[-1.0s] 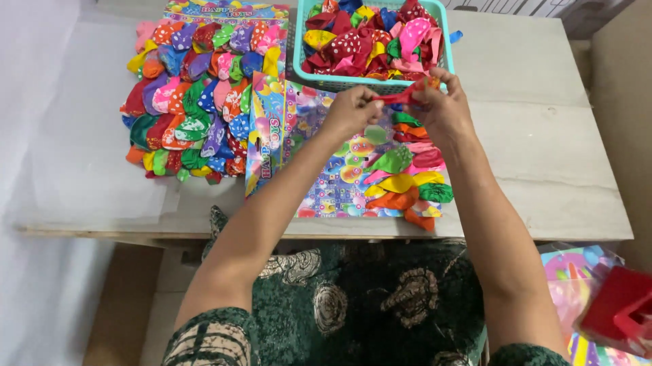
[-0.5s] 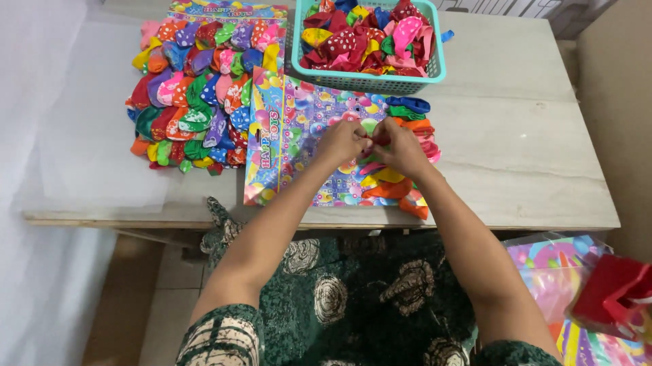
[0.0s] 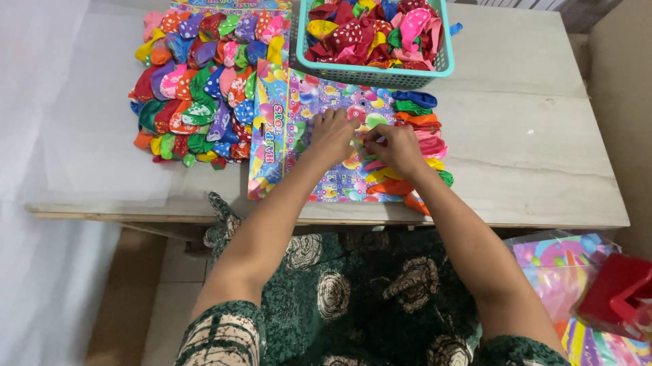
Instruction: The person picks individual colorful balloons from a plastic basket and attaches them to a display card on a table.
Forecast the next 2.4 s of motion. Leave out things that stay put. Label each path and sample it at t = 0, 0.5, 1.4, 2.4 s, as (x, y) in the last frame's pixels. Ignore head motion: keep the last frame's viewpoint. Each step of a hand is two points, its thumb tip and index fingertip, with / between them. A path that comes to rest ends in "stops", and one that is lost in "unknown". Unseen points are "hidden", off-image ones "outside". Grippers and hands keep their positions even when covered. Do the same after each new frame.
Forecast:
left hand: (351, 147)/(357, 128) (342, 140)/(345, 116) (272, 66)/(263, 47) (264, 62)/(259, 46)

